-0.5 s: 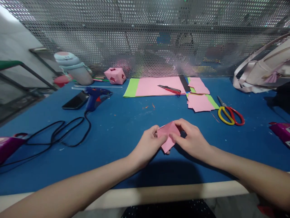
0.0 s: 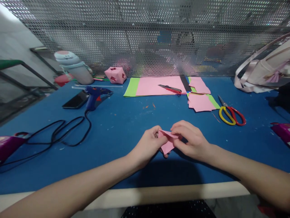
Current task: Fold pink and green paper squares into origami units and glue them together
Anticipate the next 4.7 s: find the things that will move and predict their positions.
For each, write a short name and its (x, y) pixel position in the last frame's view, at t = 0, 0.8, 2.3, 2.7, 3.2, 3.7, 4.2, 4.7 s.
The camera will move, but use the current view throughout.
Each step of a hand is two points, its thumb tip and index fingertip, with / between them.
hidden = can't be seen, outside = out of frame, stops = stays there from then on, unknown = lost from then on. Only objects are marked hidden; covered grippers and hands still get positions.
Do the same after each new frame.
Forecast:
folded pink paper origami unit: (167, 140) (170, 149) (168, 143) (170, 145) (170, 146) (170, 145) (171, 145) (169, 142)

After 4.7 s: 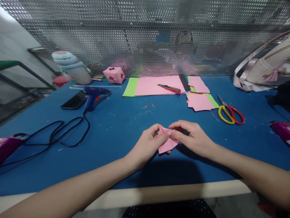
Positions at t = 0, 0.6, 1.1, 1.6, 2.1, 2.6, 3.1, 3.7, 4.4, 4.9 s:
folded pink paper origami unit: (168, 141) (167, 137) (167, 138) (170, 139) (170, 145) (172, 149) (169, 144) (166, 139) (164, 134) (170, 137)
left hand: (171, 134)/(168, 135) (167, 128)/(171, 133) (168, 129)/(170, 133) (169, 131)/(170, 137) (171, 134)/(170, 142) (173, 139)/(167, 148) (171, 135)/(164, 142) (165, 136)/(163, 136) (163, 132)/(166, 126) (166, 128)/(173, 126)
right hand: (172, 134)/(170, 132) (173, 134)/(172, 130) (174, 133)/(176, 137) (174, 131)/(178, 137) (172, 135)/(170, 135) (172, 133)/(171, 138) (173, 132)/(173, 138) (171, 138)/(172, 138) (172, 131)/(171, 134) (174, 128)/(172, 130)

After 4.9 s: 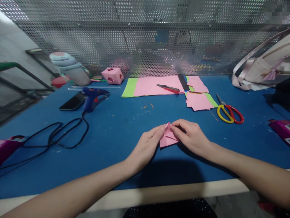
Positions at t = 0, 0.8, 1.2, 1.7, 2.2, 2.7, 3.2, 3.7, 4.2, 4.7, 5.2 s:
folded pink paper origami unit: (169, 137) (168, 137) (168, 138) (169, 140) (170, 143) (170, 144) (169, 145) (168, 141) (169, 145) (167, 140) (168, 139)
left hand: (165, 128)/(172, 126) (167, 129)/(172, 128) (166, 129)/(171, 130) (167, 130)/(169, 137) (167, 132)/(171, 137) (168, 132)/(172, 138) (167, 133)/(170, 138) (166, 132)/(168, 136) (168, 134)/(169, 137) (167, 132)/(166, 136) (168, 133)/(170, 135)
right hand: (173, 128)/(171, 130) (173, 129)/(173, 133) (171, 128)/(171, 130) (171, 130)/(172, 134) (171, 131)/(167, 133) (172, 131)/(169, 134) (171, 131)/(170, 136) (170, 134)/(175, 138) (171, 133)/(168, 136) (169, 133)/(172, 139) (171, 132)/(174, 138)

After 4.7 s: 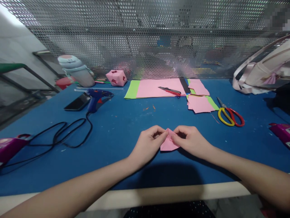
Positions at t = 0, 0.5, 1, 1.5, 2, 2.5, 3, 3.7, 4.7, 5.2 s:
left hand: (169, 133)/(167, 137) (170, 134)/(172, 136) (169, 135)/(168, 141) (169, 134)/(174, 136) (169, 134)/(172, 136) (168, 131)/(172, 136) (169, 132)/(172, 136) (170, 134)/(172, 139) (169, 133)/(169, 135) (168, 132)/(171, 133)

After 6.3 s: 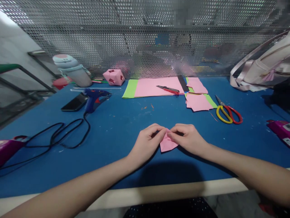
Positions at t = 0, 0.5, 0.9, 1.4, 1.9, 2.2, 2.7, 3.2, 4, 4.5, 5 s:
folded pink paper origami unit: (167, 142) (168, 140) (167, 141) (167, 142) (167, 134) (167, 135) (167, 137) (167, 136) (164, 136) (167, 137) (167, 138)
left hand: (165, 131)/(169, 134) (169, 133)/(168, 137) (169, 135)/(166, 138) (166, 136)/(166, 135) (164, 132)/(168, 127) (163, 130)/(169, 128) (166, 130)/(169, 131) (164, 130)/(168, 130) (165, 131)/(166, 133) (164, 134)/(165, 134) (166, 129)/(166, 132)
right hand: (169, 133)/(170, 139) (170, 132)/(170, 139) (170, 135)/(170, 140) (170, 135)/(167, 138) (173, 129)/(169, 129) (172, 130)/(168, 130) (172, 130)/(170, 133) (171, 133)/(170, 134) (171, 133)/(169, 132) (172, 130)/(169, 128) (173, 128)/(171, 133)

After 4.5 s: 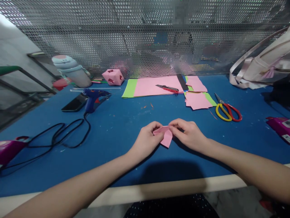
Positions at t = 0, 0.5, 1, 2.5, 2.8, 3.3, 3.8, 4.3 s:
folded pink paper origami unit: (166, 135) (167, 136) (167, 134) (164, 127) (155, 113) (141, 104) (139, 106) (145, 121)
left hand: (163, 132)/(164, 133) (166, 127)/(166, 131) (165, 127)/(166, 131) (163, 129)/(167, 124) (154, 118)/(157, 109) (141, 105)/(142, 102) (139, 107)/(138, 106) (150, 117)/(144, 115)
right hand: (172, 128)/(168, 127) (172, 127)/(170, 131) (172, 126)/(172, 131) (172, 122)/(172, 127) (178, 114)/(176, 120) (177, 115)/(177, 123) (177, 116)/(177, 123) (174, 119)/(174, 124)

